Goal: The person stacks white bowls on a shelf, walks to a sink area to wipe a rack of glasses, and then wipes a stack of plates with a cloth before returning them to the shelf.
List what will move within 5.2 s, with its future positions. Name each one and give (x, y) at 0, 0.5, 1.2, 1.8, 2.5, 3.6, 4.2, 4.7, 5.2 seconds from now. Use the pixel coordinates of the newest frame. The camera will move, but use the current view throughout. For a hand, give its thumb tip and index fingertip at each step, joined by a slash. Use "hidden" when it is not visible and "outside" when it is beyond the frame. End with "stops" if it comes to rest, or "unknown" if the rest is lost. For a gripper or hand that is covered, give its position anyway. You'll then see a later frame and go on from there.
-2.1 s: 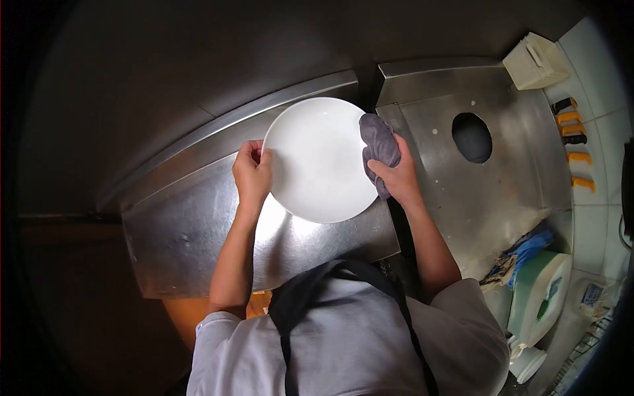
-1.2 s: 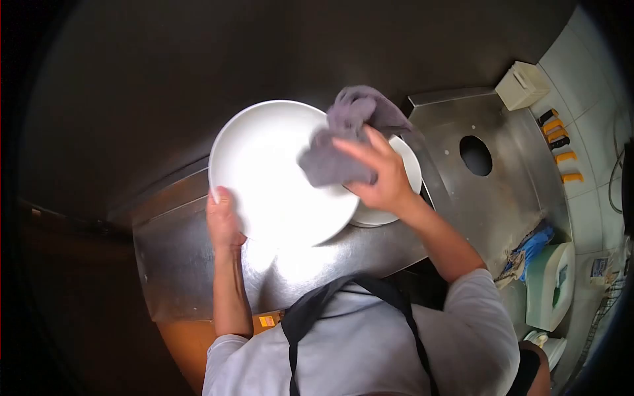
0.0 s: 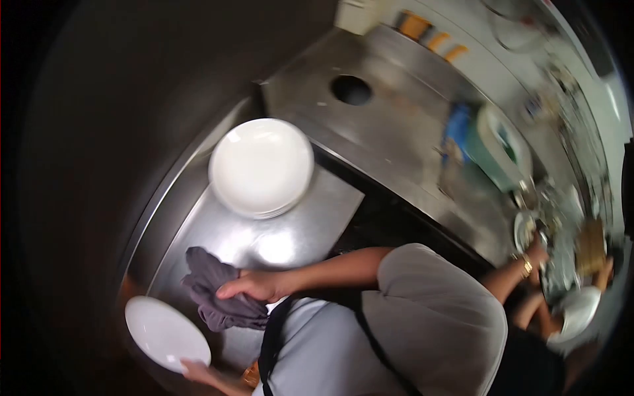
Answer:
purple-grey cloth: (220, 292) (249, 195) (285, 110) (281, 148) (181, 240) (177, 248) (214, 323) (274, 266) (196, 289)
large white plate: (166, 335) (166, 339) (166, 346) (170, 349) stops
large white plate: (262, 166) (262, 166) (264, 167) (262, 196) (207, 272) (207, 272) (207, 272) (209, 270) (198, 295)

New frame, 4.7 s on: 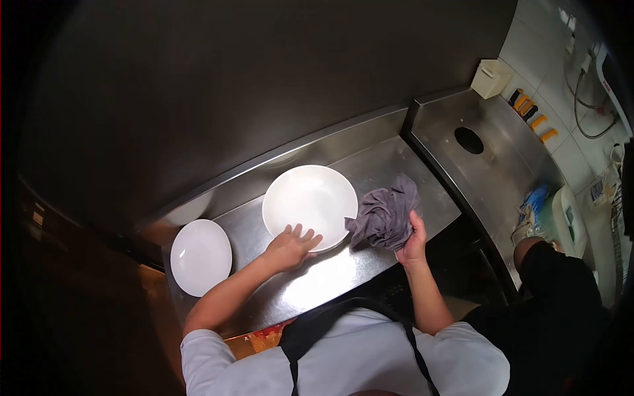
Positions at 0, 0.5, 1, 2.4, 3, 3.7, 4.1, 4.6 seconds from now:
purple-grey cloth: (384, 216) (334, 185) (296, 207) (330, 209) (334, 196) (311, 186) (305, 222) (282, 206)
large white plate: (310, 207) (313, 202) (281, 160) (197, 260) stops
left hand: (313, 256)/(320, 238) (319, 210)/(319, 202) (272, 197)/(275, 188) (219, 282)/(215, 283) (242, 277)/(233, 268) (317, 251)/(309, 244) (313, 252)/(290, 243) (316, 250)/(275, 236)
right hand: (413, 212)/(396, 201) (314, 216)/(329, 182) (277, 240)/(284, 200) (353, 175)/(327, 171) (332, 192)/(330, 181) (320, 206)/(312, 187) (303, 222)/(308, 222) (284, 235)/(278, 210)

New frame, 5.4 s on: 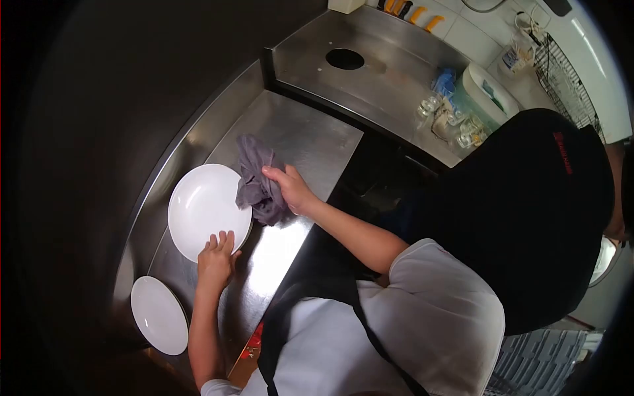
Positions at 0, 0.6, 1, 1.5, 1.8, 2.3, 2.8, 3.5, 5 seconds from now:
purple-grey cloth: (260, 183) (152, 191) (191, 200) (152, 189) (184, 276) (184, 218) (193, 195) (195, 191) (236, 171)
large white plate: (209, 213) (183, 244) (126, 208) (126, 237) (122, 288) (155, 323) (157, 318) stops
left hand: (239, 252)/(229, 233) (187, 248)/(188, 242) (169, 248)/(166, 245) (171, 281)/(162, 274) (159, 312)/(148, 305) (181, 331)/(176, 328) (203, 306)/(181, 301) (233, 253)/(223, 250) (238, 253)/(217, 234)
right hand: (266, 167)/(258, 168) (165, 214)/(135, 166) (184, 212)/(165, 211) (141, 201)/(139, 209) (163, 234)/(153, 244) (181, 172)/(159, 189) (177, 168)/(177, 166) (216, 201)/(200, 193) (239, 165)/(237, 157)

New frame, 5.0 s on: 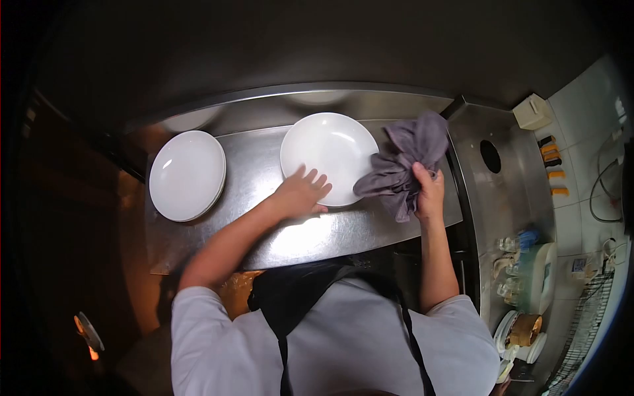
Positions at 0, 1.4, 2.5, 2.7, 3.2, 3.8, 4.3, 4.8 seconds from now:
purple-grey cloth: (404, 164) (351, 25) (362, 144) (362, 145) (326, 129) (324, 136) (292, 187) (368, 169)
large white plate: (329, 159) (326, 123) (187, 174) stops
large white plate: hidden hidden (317, 160) (317, 160) (317, 160) (317, 160) (317, 160) (320, 174)
left hand: (326, 210)/(325, 180) (337, 177)/(328, 178) (211, 206)/(204, 197) (259, 210)/(252, 190) (324, 205)/(319, 196) (307, 212)/(296, 202) (295, 211)/(253, 184) (309, 226)/(317, 204)
right hand: (414, 165)/(412, 156) (361, 58)/(338, 48) (405, 115)/(374, 101) (355, 130)/(348, 130) (329, 150)/(326, 131) (324, 143)/(327, 143) (272, 210)/(287, 191) (391, 165)/(382, 155)

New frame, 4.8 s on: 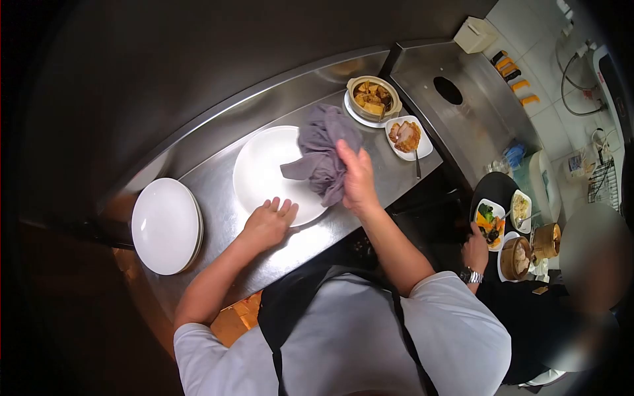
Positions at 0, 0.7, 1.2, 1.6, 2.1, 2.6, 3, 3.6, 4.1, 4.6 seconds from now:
purple-grey cloth: (323, 153) (291, 66) (249, 156) (280, 154) (268, 147) (240, 212) (248, 177) (248, 210) (328, 176) (283, 90)
large white plate: (281, 176) (287, 162) (165, 211) (158, 234) (162, 228) stops
large white plate: hidden (249, 206) (249, 206) (249, 206) (249, 206) (249, 206) (249, 206) (249, 206) (256, 200) (235, 173)
left hand: (294, 228)/(293, 204) (290, 220)/(288, 210) (196, 255)/(191, 242) (186, 267)/(181, 256) (226, 264)/(211, 251) (267, 255)/(257, 247) (267, 254)/(254, 248) (267, 253)/(248, 228) (264, 249)/(263, 233) (244, 237)/(242, 230)
right hand: (343, 140)/(332, 134) (301, 102)/(283, 99) (272, 120)/(236, 128) (306, 113)/(276, 111) (267, 171)/(272, 157) (248, 239)/(243, 226) (265, 190)/(259, 174) (251, 201)/(245, 193) (331, 178)/(331, 161) (257, 109)/(248, 96)

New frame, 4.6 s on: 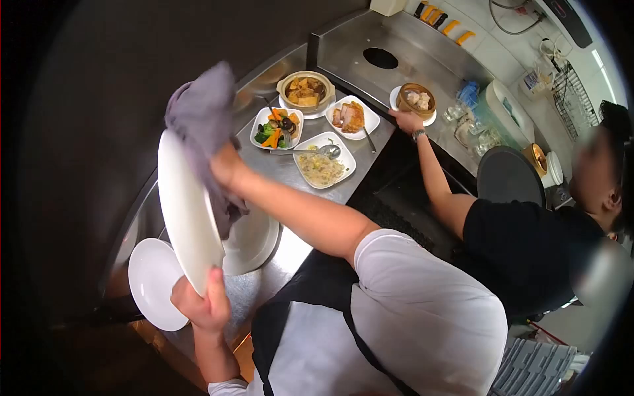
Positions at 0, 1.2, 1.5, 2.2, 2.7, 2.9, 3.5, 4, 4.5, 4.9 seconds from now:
purple-grey cloth: (205, 124) (220, 214) (211, 231) (239, 230) (211, 223) (206, 253) (234, 256) (236, 269) (163, 339) (181, 307)
large white plate: (190, 213) (158, 285) stops
large white plate: (248, 238) (248, 238) (248, 238) (248, 238) (248, 238) (248, 238) (248, 238) (218, 218) (164, 262) (134, 293)
left hand: (215, 266)/(212, 261) (192, 306)/(181, 301) (244, 288)/(230, 279) (251, 272)/(243, 271) (260, 278)/(241, 283) (257, 274)/(227, 277) (241, 270)/(236, 252) (232, 293)/(226, 283) (197, 347)/(188, 337) (165, 343)/(157, 340)
right hand: (188, 151)/(179, 141) (214, 183)/(207, 198) (214, 250)/(232, 228) (252, 245)/(253, 231) (224, 237)/(211, 215) (234, 277)/(214, 252) (250, 269)/(230, 238) (247, 307)/(230, 286) (179, 315)/(165, 302) (168, 314)/(147, 291)

